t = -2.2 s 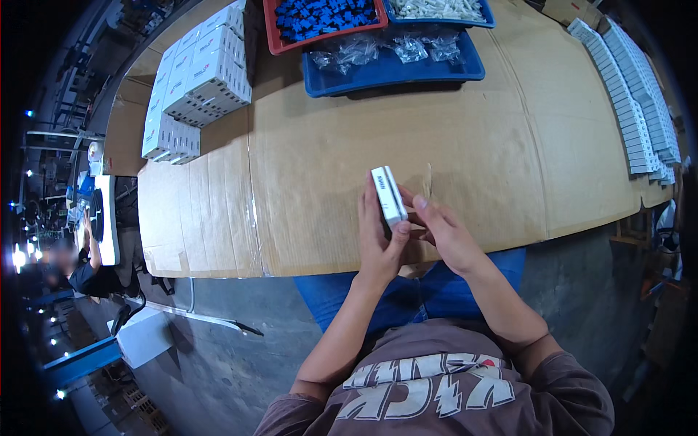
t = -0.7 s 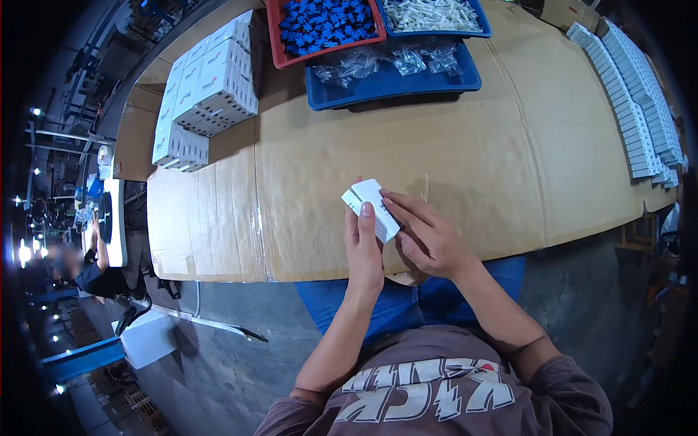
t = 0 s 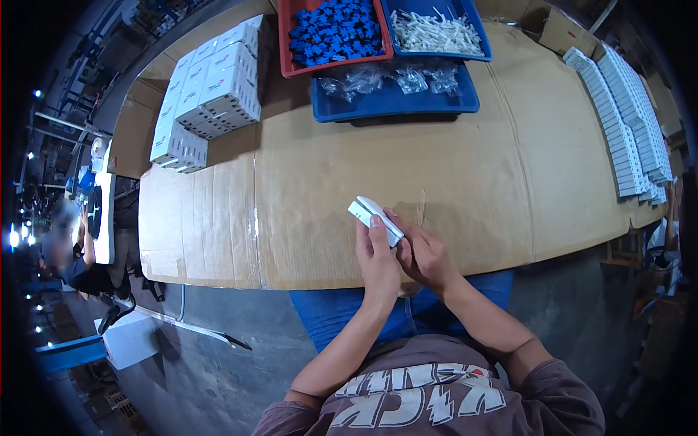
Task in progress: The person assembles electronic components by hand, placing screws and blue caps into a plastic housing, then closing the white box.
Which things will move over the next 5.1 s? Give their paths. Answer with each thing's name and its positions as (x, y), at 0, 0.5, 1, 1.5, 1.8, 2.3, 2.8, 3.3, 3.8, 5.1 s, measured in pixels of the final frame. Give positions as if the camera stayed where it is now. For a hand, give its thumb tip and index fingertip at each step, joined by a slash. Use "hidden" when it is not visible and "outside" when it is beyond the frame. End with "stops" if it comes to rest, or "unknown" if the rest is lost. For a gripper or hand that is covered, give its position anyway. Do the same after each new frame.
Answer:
white box lid: (381, 220) (353, 221) (376, 228) (360, 239) (358, 245) (359, 248) (375, 249) (378, 246) (378, 256) (404, 244)
white box base with parts: (372, 223) (344, 227) (368, 233) (349, 243) (349, 249) (348, 254) (362, 251) (367, 248) (371, 258) (392, 245)
left hand: (372, 217)/(385, 215) (344, 235)/(332, 194) (349, 249)/(347, 195) (325, 267)/(342, 202) (331, 269)/(342, 209) (328, 270)/(341, 216) (337, 283)/(341, 207) (359, 279)/(331, 209) (397, 280)/(359, 215) (380, 234)/(401, 217)
right hand: (400, 238)/(394, 215) (390, 230)/(377, 208) (377, 246)/(379, 208) (370, 273)/(370, 220) (369, 276)/(367, 226) (374, 278)/(367, 232) (400, 223)/(374, 230) (401, 216)/(376, 221) (376, 248)/(376, 216) (399, 286)/(403, 223)

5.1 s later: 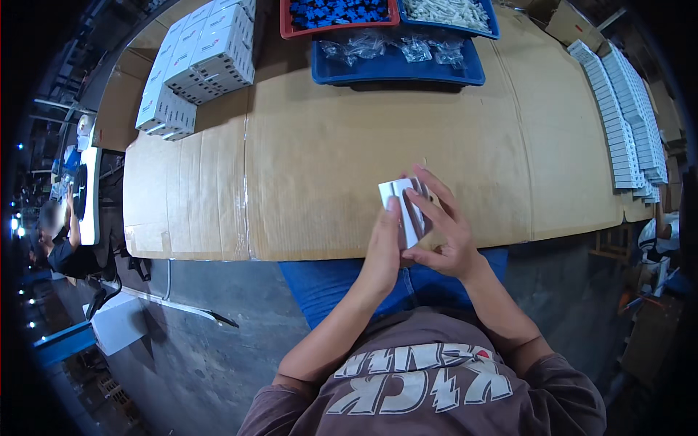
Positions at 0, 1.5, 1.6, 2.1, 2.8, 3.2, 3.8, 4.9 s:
white box lid: (408, 211) (384, 195) (386, 194) (385, 196) (377, 202) (386, 198) (371, 198) (435, 159)
white box base with parts: (395, 213) (376, 199) (379, 198) (378, 201) (368, 207) (378, 200) (360, 203) (358, 190)
left hand: (384, 200)/(403, 185) (378, 196)/(374, 178) (381, 195)/(380, 180) (379, 197)/(386, 185) (367, 206)/(366, 188) (400, 230)/(357, 170) (342, 204)/(350, 169) (329, 187)/(343, 159)
right hand: (402, 256)/(409, 189) (406, 222)/(396, 190) (407, 219)/(397, 190) (409, 216)/(398, 191) (402, 222)/(391, 197) (400, 203)/(384, 193) (377, 235)/(380, 195) (456, 162)/(454, 145)

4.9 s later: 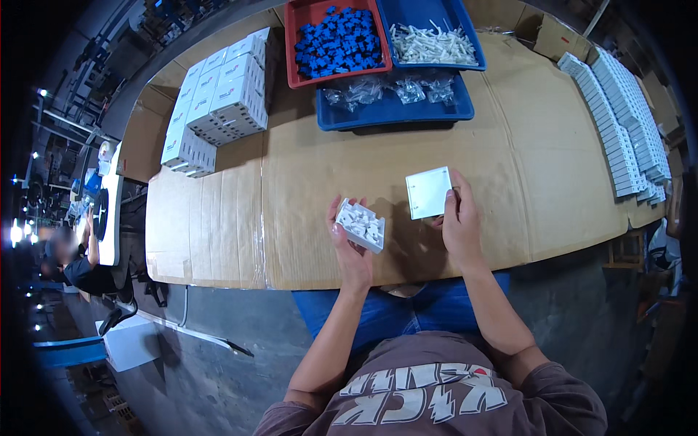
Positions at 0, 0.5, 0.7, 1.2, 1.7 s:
white box lid: (430, 193) (427, 210) (419, 199) (416, 205) (416, 205)
white box base with parts: (360, 226) (357, 235) (363, 210) stops
left hand: (334, 224)/(347, 198) (355, 268)/(361, 249) (377, 248)/(374, 223) (385, 247)/(376, 231) (371, 256)/(362, 235)
right hand: (450, 194)/(448, 177) (439, 229)/(438, 217) (422, 220)/(420, 204) (430, 193)/(431, 190) (435, 98)/(445, 100)

